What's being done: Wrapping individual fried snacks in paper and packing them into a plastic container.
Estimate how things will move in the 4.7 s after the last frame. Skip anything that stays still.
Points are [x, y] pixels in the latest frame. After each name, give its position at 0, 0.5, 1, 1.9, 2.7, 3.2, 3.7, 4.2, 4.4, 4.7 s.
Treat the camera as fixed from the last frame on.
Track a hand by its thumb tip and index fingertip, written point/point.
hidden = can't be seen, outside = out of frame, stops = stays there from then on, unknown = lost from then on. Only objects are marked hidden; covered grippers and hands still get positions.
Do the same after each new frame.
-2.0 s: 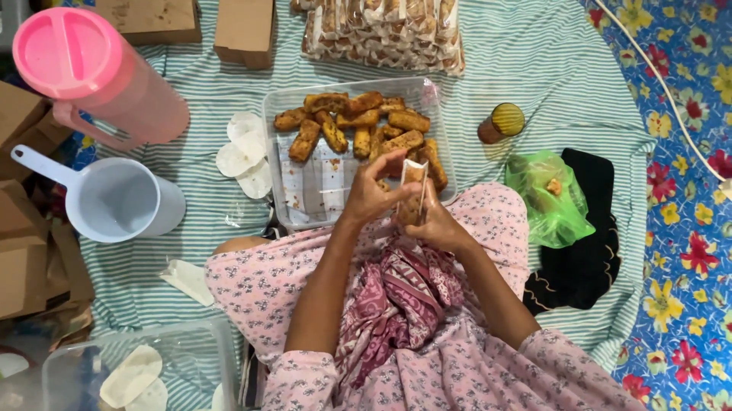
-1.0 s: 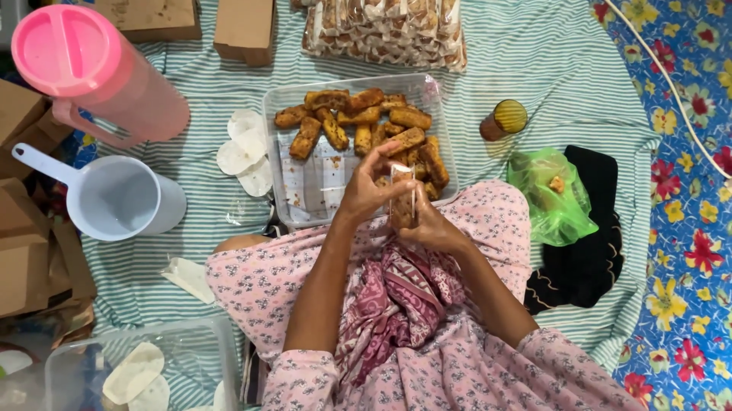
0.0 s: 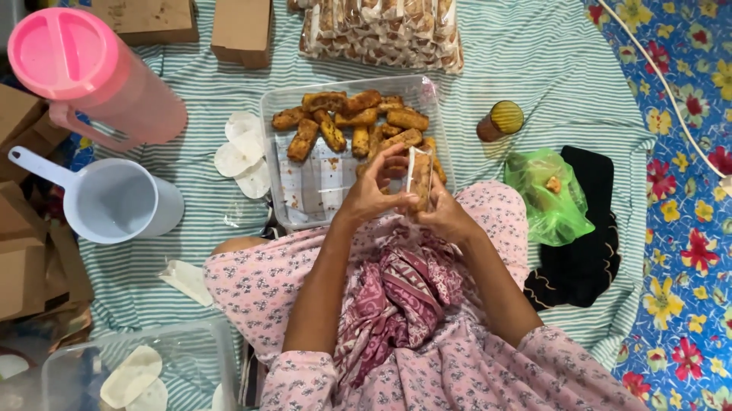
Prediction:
fried snack in paper and clear wrapper: [420, 179] [406, 198] [406, 191] [398, 203] [403, 198] [412, 192] [417, 184] [415, 181] [425, 172] [445, 161]
left hand: [419, 202]/[403, 144] [395, 164]/[378, 135] [418, 198]/[397, 141] [407, 177]/[388, 140] [406, 173]/[388, 141] [417, 186]/[399, 145] [416, 186]/[397, 144] [419, 189]/[394, 141] [419, 192]/[394, 140] [420, 190]/[407, 163]
right hand: [412, 221]/[416, 174] [406, 236]/[400, 182] [411, 236]/[406, 187] [405, 246]/[395, 193] [410, 240]/[400, 189] [411, 231]/[407, 177] [415, 222]/[414, 173] [415, 218]/[416, 169] [416, 207]/[423, 165] [428, 185]/[445, 158]

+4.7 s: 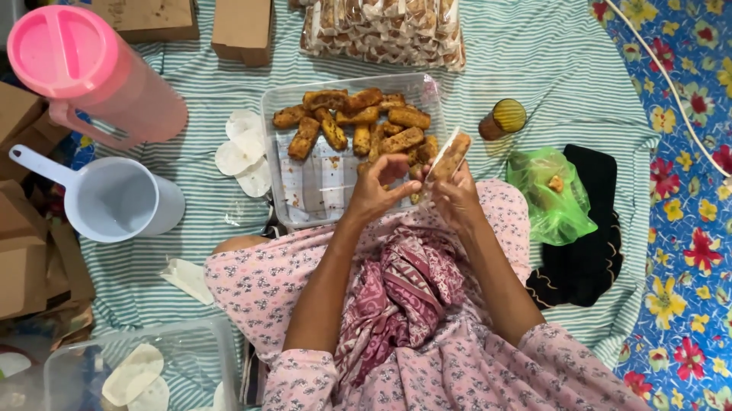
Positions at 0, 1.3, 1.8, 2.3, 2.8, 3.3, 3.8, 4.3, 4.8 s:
fried snack in paper and clear wrapper: [447, 159] [443, 165] [438, 167] [435, 168] [428, 174] [424, 178] [418, 183] [407, 194] [396, 201]
left hand: [423, 188]/[409, 160] [416, 197]/[417, 192] [417, 180]/[417, 186] [415, 175]/[411, 184] [414, 177]/[410, 180] [406, 189]/[387, 183] [400, 162]/[389, 133] [407, 166]/[393, 143] [396, 164]/[389, 156]
right hand: [430, 183]/[447, 156] [451, 161]/[439, 163] [445, 165]/[433, 163] [437, 168]/[433, 165] [428, 181]/[429, 171] [420, 187]/[421, 181] [413, 191]/[412, 184] [405, 203]/[403, 197] [394, 208]/[393, 202]

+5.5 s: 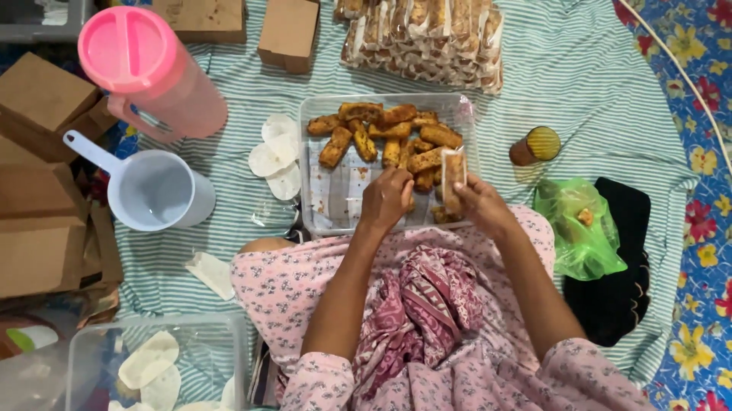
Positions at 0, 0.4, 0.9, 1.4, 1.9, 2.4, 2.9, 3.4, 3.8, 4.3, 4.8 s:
fried snack in paper and clear wrapper: [453, 183] [500, 72] [494, 23] [486, 24] stops
left hand: [411, 183]/[409, 178] [413, 184]/[410, 179] [409, 180]/[409, 175] [408, 180]/[410, 174] [409, 181]/[411, 176] [412, 176]/[410, 175] [382, 152]/[383, 139] [439, 193]/[438, 154] [370, 146]/[339, 133] [382, 196]/[412, 155] [383, 171]/[357, 135]
right hand: [456, 184]/[454, 178] [499, 76]/[502, 69] [495, 24]/[495, 32] [492, 24]/[502, 29] [476, 54]/[494, 23] [475, 55]/[498, 37] [386, 175]/[396, 143] [420, 152]/[424, 134] [356, 197]/[358, 138] [431, 159]/[436, 135] [371, 207]/[381, 154]

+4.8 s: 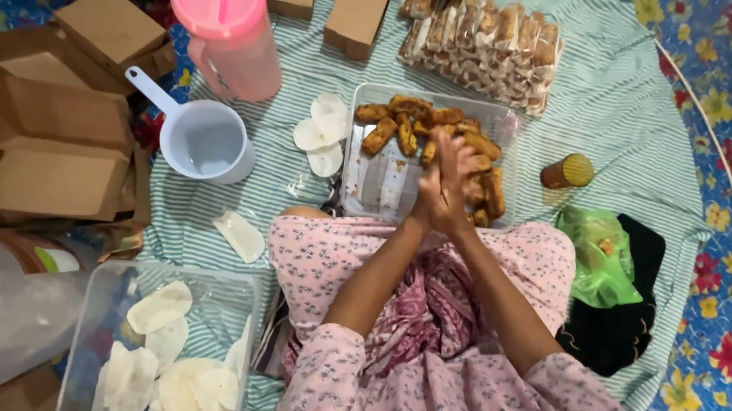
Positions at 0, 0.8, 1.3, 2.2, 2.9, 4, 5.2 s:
speckled fried snack roll: [430, 188] [430, 188] [430, 188] [439, 200] [418, 190] [403, 186] [403, 186]
white oval paper liner: [318, 132] [318, 132] [318, 132] [318, 132] [318, 132] hidden [330, 96]
white oval paper liner: [328, 108] [328, 108] [328, 108] [328, 108] [328, 108] [328, 108] [323, 92]
left hand: [438, 148]/[415, 113] [441, 158]/[421, 130] [418, 170]/[423, 162] [446, 201]/[450, 202] [423, 189]/[424, 185] [325, 127]/[325, 119] [336, 115]/[332, 114]
right hand: [426, 175]/[444, 128] [537, 183]/[470, 155] [581, 231]/[541, 205] [566, 226]/[531, 202] [564, 227]/[529, 202] [556, 221]/[518, 195] [522, 209]/[506, 193]

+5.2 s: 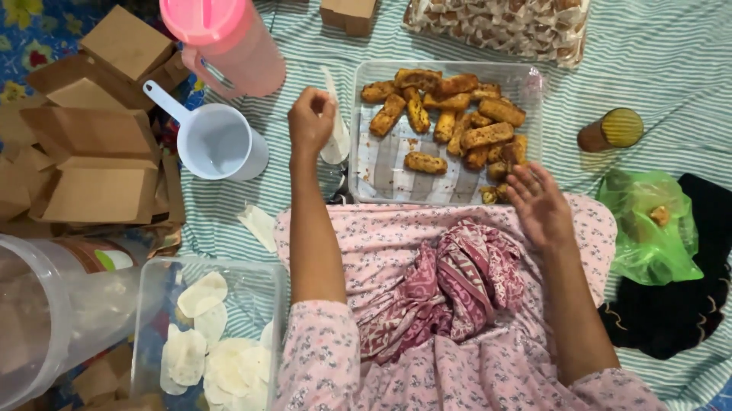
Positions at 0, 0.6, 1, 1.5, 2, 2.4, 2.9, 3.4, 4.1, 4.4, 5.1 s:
speckled fried snack roll: [426, 163] [426, 163] [426, 163] [426, 163] [426, 163] [426, 163] [430, 170] [425, 168] [426, 163] [423, 167] [419, 185]
white oval paper liner: [329, 87] [365, 109] [387, 109] [395, 165] [417, 189] stops
white oval paper liner: [328, 82] [366, 106] [361, 104] [295, 145] stops
left hand: [333, 106]/[329, 105] [361, 137]/[356, 134] [336, 111]/[333, 111] [365, 126]/[357, 110] [408, 179]/[412, 170] [413, 162]/[413, 157] [414, 166]/[413, 161] [409, 169]/[406, 163] [413, 156]/[409, 155] [409, 163]/[405, 159] [404, 185]/[400, 182]
right hand: [547, 179]/[530, 162] [378, 121]/[387, 117] [398, 123]/[402, 126] [415, 166]/[416, 169] [434, 196]/[438, 185] [448, 178]/[451, 186] [455, 176]/[454, 167] [445, 167]/[444, 164] [448, 159]/[447, 161] [445, 167]/[446, 168] [436, 183]/[439, 183]

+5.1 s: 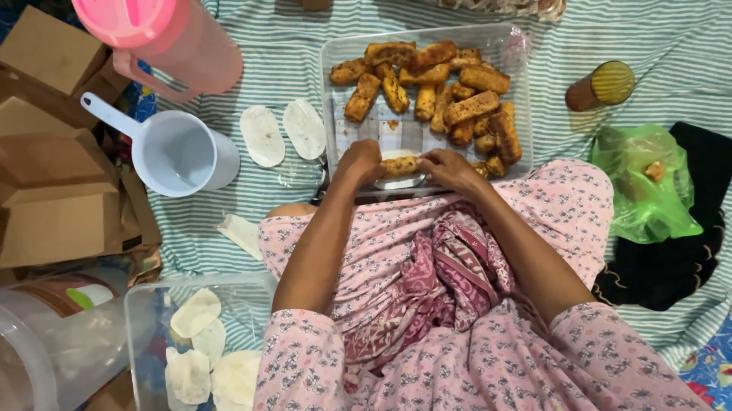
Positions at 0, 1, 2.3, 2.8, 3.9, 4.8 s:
speckled fried snack roll: [399, 167] [396, 164] [407, 154] [404, 156] [387, 151] [387, 151]
white oval paper liner: [399, 177] [395, 167] [411, 160] [407, 159] [388, 153] [388, 153]
left hand: [384, 169]/[379, 166] [377, 159]/[371, 151] [397, 166]/[394, 145] [394, 168]/[393, 145] [375, 102]/[349, 86] [294, 186]/[278, 181]
right hand: [417, 165]/[420, 163] [420, 150]/[422, 149] [427, 171]/[428, 150] [427, 169]/[424, 148] [429, 158]/[429, 151] [428, 162]/[426, 157]

